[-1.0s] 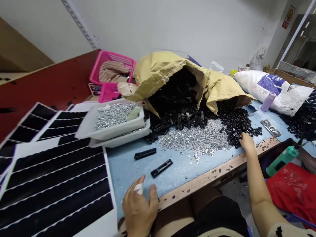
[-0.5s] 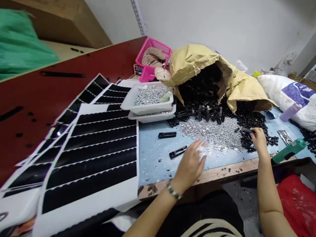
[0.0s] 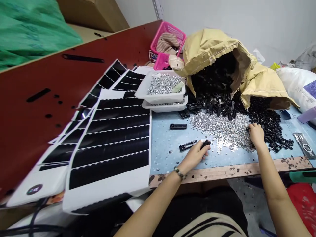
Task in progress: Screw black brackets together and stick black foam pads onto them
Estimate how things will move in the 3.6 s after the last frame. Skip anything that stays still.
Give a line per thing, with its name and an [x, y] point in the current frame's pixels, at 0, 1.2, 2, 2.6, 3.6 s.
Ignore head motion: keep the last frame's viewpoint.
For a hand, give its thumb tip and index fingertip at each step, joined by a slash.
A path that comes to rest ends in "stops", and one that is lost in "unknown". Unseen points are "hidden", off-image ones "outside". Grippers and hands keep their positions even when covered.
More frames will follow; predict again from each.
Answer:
black plastic bracket: [205, 144] [203, 152] [217, 149] [200, 153] [200, 153]
black plastic bracket: [188, 145] [188, 145] [188, 145] [187, 146] [191, 132]
left hand: [208, 144]/[210, 144] [211, 157]/[207, 159] [213, 152]/[213, 153] [198, 158]/[200, 149] [198, 135]/[196, 137]
right hand: [251, 130]/[247, 128] [212, 155]/[210, 152] [221, 155]/[220, 151] [199, 148]/[195, 143] [260, 112]/[261, 112]

